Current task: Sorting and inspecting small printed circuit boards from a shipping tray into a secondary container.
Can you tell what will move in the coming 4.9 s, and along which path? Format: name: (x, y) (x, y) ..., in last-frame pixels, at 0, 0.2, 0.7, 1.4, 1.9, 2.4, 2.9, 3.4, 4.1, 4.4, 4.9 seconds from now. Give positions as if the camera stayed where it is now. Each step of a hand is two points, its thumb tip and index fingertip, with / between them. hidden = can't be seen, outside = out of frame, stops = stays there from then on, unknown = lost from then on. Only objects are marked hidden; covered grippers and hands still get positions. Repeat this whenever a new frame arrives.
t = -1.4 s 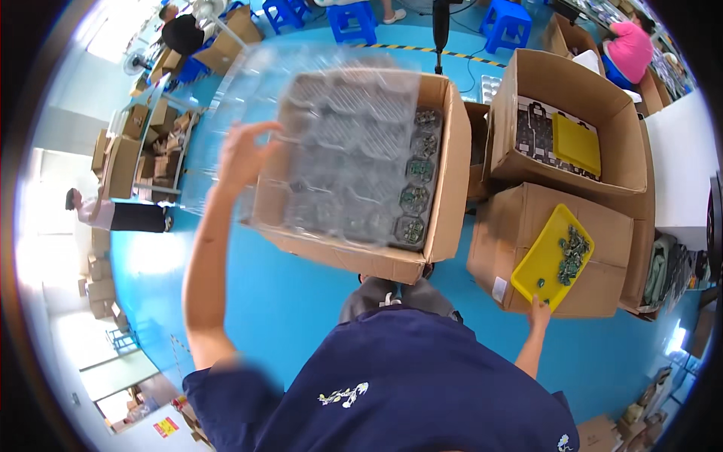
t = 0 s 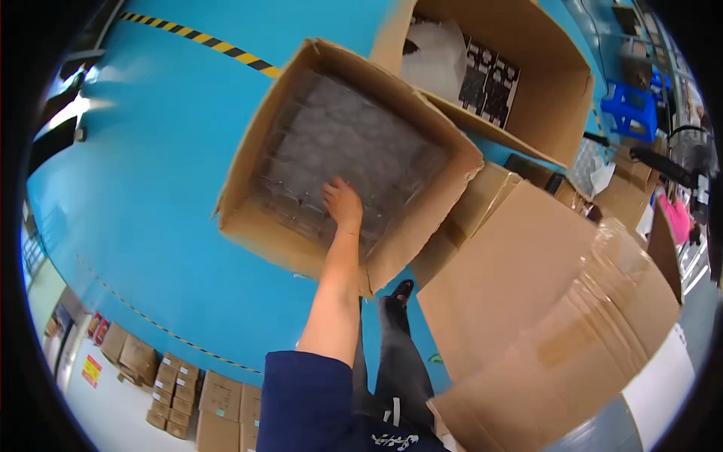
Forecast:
empty clear plastic compartment tray: (345, 164) (348, 148) (362, 133) (361, 140) (507, 392) stops
left hand: (350, 184)/(341, 182) (351, 180)/(343, 177) (358, 176)/(336, 159) (366, 185)/(355, 152) (348, 200)/(345, 172) (309, 257)/(307, 254) (538, 446)/(543, 433) (607, 257)/(614, 244) (611, 288)/(620, 279) (593, 264)/(598, 250) (615, 300)/(628, 291)
right hand: (481, 417)/(514, 403) (474, 408)/(505, 392) (486, 398)/(511, 375) (497, 397)/(515, 368) (464, 444)/(494, 419) outside outside (519, 434)/(524, 426) (605, 326)/(608, 315) (628, 306)/(628, 296) (634, 355)/(637, 348)

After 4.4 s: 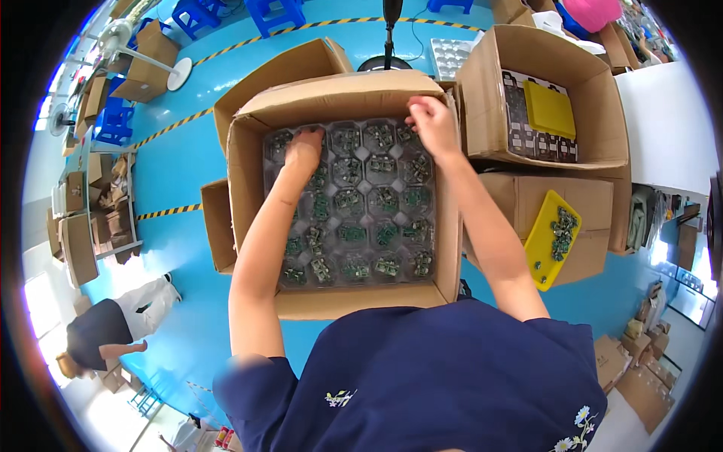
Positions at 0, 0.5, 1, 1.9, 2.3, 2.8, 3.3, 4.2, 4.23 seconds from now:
handful of small green circuit boards: hidden (308, 141) (300, 195) hidden hidden hidden (348, 166) (324, 257) (324, 266)
left hand: (314, 147)/(319, 134) (306, 148)/(307, 131) (294, 174)/(304, 179) (356, 165)/(343, 145) (363, 165)/(348, 148) (362, 162)/(355, 147) (359, 169)/(357, 161) (314, 228)/(326, 230) (313, 230)/(323, 233)
right hand: (407, 109)/(405, 104) (488, 118)/(478, 109) (416, 166)/(416, 165) (424, 153)/(423, 153) (390, 202)/(402, 198) (388, 198)/(403, 195) (385, 189)/(395, 200) (308, 268)/(332, 256) (305, 267)/(324, 256)

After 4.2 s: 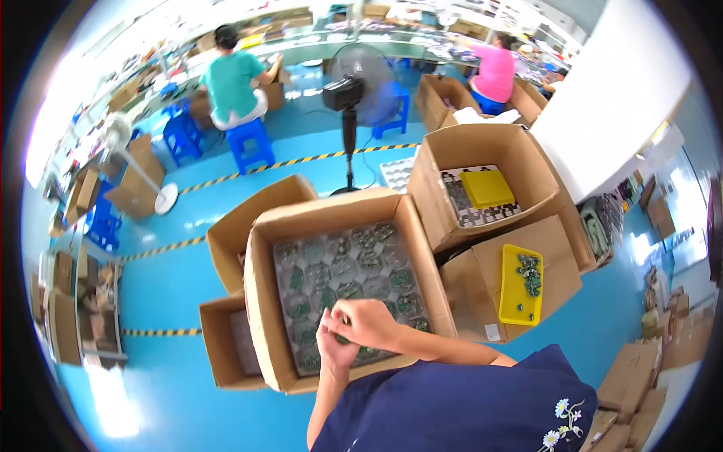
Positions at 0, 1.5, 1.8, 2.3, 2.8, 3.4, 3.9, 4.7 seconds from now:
handful of small green circuit boards: (341, 331) (336, 372) (321, 377) (293, 386) (306, 356) (316, 345) (344, 329) (338, 338)
left hand: (324, 309)/(335, 307) (309, 356)/(315, 351) (294, 363)/(301, 359) (266, 376)/(270, 370) (283, 346)/(288, 333) (295, 333)/(300, 322) (326, 314)/(334, 303) (321, 323)/(329, 314)
right hand: (329, 324)/(342, 318) (323, 338)/(317, 326) (337, 327)/(326, 325) (338, 326)/(327, 319) (313, 323)/(300, 310) (371, 346)/(363, 341) (381, 283)/(380, 273) (411, 304)/(413, 294)

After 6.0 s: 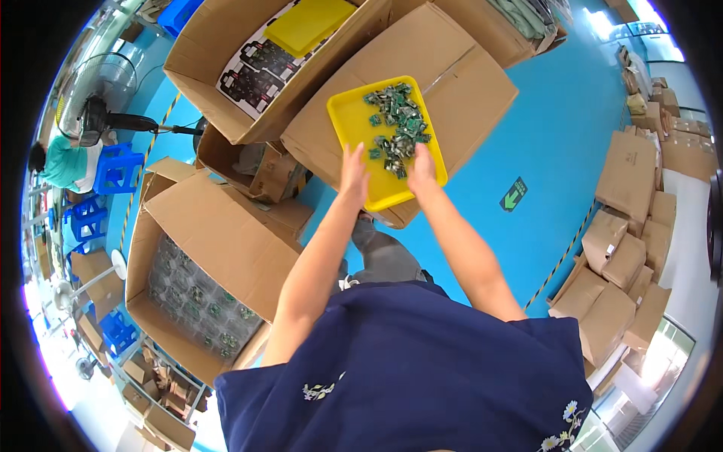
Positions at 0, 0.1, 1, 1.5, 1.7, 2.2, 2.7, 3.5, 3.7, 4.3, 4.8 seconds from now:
handful of small green circuit boards: hidden hidden hidden (221, 290) (226, 292) (220, 303) (249, 295) (229, 289) (227, 288) (230, 282) (214, 305)
left hand: (359, 151)/(352, 150) (339, 170)/(339, 162) (225, 301)/(221, 297) (224, 291)/(221, 284) (224, 294)/(223, 287) (216, 299)/(213, 296) (253, 298)/(250, 290) (227, 295)/(229, 281) (225, 293)/(224, 279) (226, 287)/(224, 276) (197, 296)/(201, 295)
right hand: (412, 146)/(404, 143) (420, 151)/(413, 148) (230, 297)/(218, 286) (219, 288)/(219, 282) (225, 291)/(223, 285) (213, 264)/(214, 261) (253, 284)/(247, 275) (232, 287)/(236, 292) (232, 287)/(236, 288) (232, 282)/(227, 276) (199, 299)/(187, 299)

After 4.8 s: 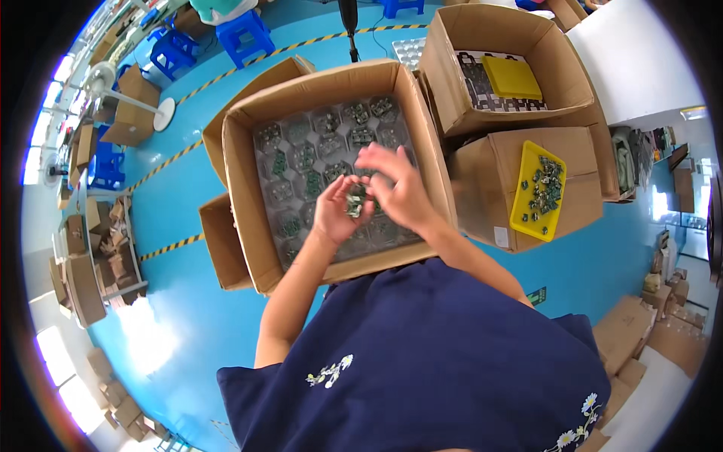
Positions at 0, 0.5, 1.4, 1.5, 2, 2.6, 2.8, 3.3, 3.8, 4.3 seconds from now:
handful of small green circuit boards: (356, 200) (335, 206) (361, 193) (362, 191) (349, 190) (333, 195) (340, 200) (352, 202) (355, 206) (360, 201)
left hand: (341, 178)/(354, 179) (336, 186)/(340, 184) (365, 194)/(364, 186) (361, 190)/(360, 185) (357, 188)/(353, 182) (325, 171)/(333, 171) (334, 177)/(344, 172) (349, 182)/(353, 178) (356, 184)/(362, 184) (374, 202)/(373, 197)
right hand: (381, 177)/(366, 166) (378, 202)/(375, 199) (371, 183)/(367, 183) (372, 191)/(366, 184) (375, 183)/(374, 174) (397, 167)/(399, 160) (406, 183)/(408, 177) (416, 227)/(415, 222) (381, 203)/(378, 189) (381, 202)/(378, 196)

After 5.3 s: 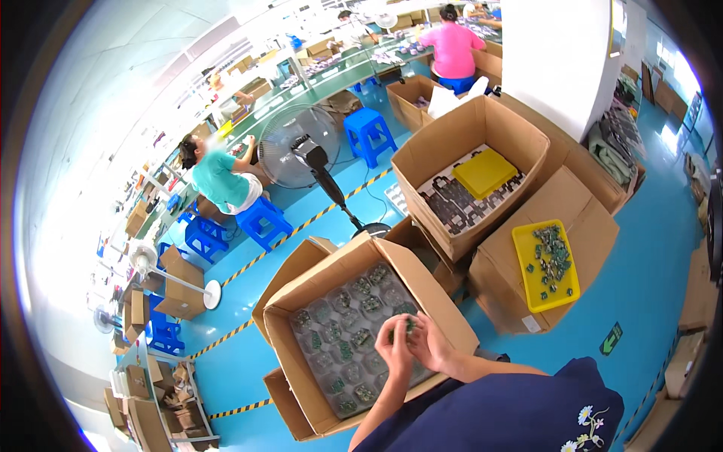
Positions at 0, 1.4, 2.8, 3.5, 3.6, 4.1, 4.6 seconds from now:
small green circuit boards: hidden hidden (392, 332) (389, 337) (388, 337) (414, 331) (417, 340)
left hand: (401, 323)/(404, 320) (356, 340)/(347, 335) (387, 338)/(382, 326) (385, 342)/(385, 332) (384, 343)/(384, 332) (395, 327)/(388, 314) (380, 314)/(379, 310)
right hand: (420, 315)/(406, 318) (497, 260)/(491, 258) (400, 332)/(400, 325) (394, 338)/(386, 333) (393, 337)/(386, 332) (406, 314)/(409, 325) (408, 325)/(405, 332)

